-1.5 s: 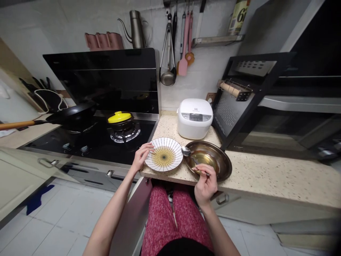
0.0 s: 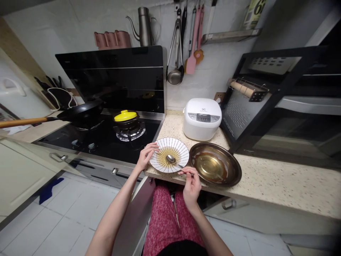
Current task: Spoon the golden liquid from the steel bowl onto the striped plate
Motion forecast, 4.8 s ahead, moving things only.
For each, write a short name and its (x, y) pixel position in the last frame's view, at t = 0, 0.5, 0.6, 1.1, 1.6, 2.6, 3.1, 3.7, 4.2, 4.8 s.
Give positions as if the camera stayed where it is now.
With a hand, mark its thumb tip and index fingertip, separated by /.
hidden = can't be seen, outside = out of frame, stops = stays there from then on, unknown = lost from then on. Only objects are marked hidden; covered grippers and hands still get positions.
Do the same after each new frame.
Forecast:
metal spoon: (178, 166) (186, 163) (188, 163) (203, 163) (206, 168) (184, 166) (181, 167) (182, 165) (190, 163) (206, 165)
right hand: (189, 172)/(183, 173) (198, 172)/(192, 172) (201, 172)/(194, 172) (216, 174)/(210, 174) (214, 177)/(208, 176) (195, 173)/(189, 174) (190, 172)/(184, 173) (192, 173)/(187, 174) (204, 174)/(198, 175) (218, 175)/(213, 175)

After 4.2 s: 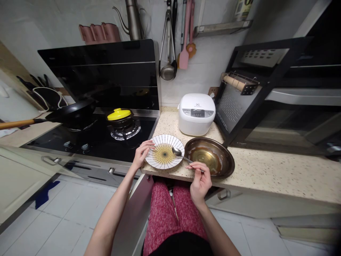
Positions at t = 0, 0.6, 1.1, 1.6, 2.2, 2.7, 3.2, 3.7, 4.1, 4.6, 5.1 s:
metal spoon: (185, 159) (201, 160) (200, 161) (199, 160) (176, 162) (175, 163) (178, 161) (185, 159) (195, 157) (202, 160) (203, 161)
right hand: (199, 168)/(193, 169) (212, 168)/(207, 168) (205, 172)/(198, 170) (206, 172)/(200, 170) (185, 168)/(179, 170) (183, 167)/(178, 169) (188, 167)/(183, 169) (197, 168)/(191, 169) (209, 167)/(204, 168) (207, 169)/(201, 167) (203, 170)/(194, 164)

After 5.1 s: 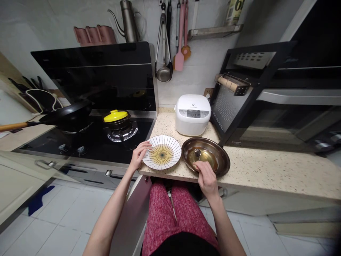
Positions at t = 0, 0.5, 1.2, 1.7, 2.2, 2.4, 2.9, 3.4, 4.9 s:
metal spoon: (199, 160) (186, 160) (172, 164) (172, 163) (176, 160) (179, 159) (188, 157) (201, 158) (176, 162)
right hand: (199, 169)/(191, 163) (196, 170)/(190, 170) (180, 168)/(175, 170) (181, 167)/(175, 169) (187, 167)/(181, 169) (190, 167)/(184, 169) (201, 167)/(195, 168) (211, 167)/(206, 168) (185, 169)/(179, 171)

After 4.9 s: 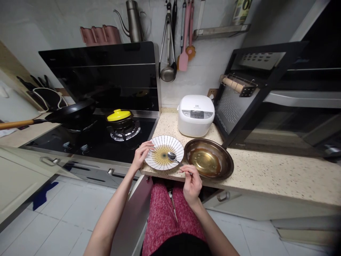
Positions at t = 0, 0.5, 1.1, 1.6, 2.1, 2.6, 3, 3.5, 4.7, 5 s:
metal spoon: (179, 163) (175, 164) (176, 163) (181, 161) (193, 159) (201, 161) (201, 162) (197, 160) (173, 165) (173, 165)
right hand: (188, 171)/(182, 173) (183, 168)/(177, 170) (185, 169)/(179, 171) (192, 169)/(186, 170) (206, 169)/(201, 169) (208, 170)/(202, 169) (202, 173)/(194, 169) (206, 173)/(201, 172) (181, 168)/(176, 169) (181, 168)/(176, 169)

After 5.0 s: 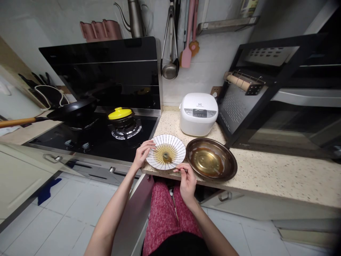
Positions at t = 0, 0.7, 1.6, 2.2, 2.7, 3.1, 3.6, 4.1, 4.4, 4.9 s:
metal spoon: (174, 165) (181, 161) (207, 163) (205, 167) (178, 163) (174, 165) (174, 165) (174, 164) (176, 163) (182, 160)
right hand: (183, 168)/(177, 169) (194, 169)/(188, 171) (217, 172)/(211, 172) (205, 174)/(197, 172) (190, 172)/(184, 174) (182, 170)/(177, 173) (180, 170)/(176, 171) (182, 169)/(176, 173) (184, 170)/(178, 172) (192, 170)/(186, 172)

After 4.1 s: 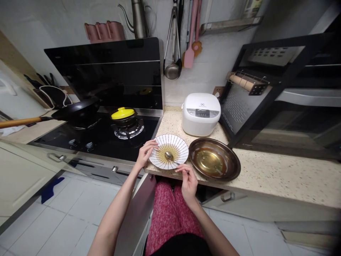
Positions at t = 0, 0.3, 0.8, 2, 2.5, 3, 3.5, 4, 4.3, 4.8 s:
metal spoon: (177, 164) (179, 163) (185, 160) (203, 162) (203, 162) (202, 163) (202, 163) (191, 161) (179, 165) (179, 166)
right hand: (185, 169)/(179, 172) (188, 170)/(181, 172) (196, 170)/(190, 171) (208, 173)/(201, 170) (206, 173)/(198, 171) (208, 175)/(201, 174) (208, 175)/(202, 174) (201, 176)/(194, 175) (187, 172)/(180, 173) (185, 169)/(179, 171)

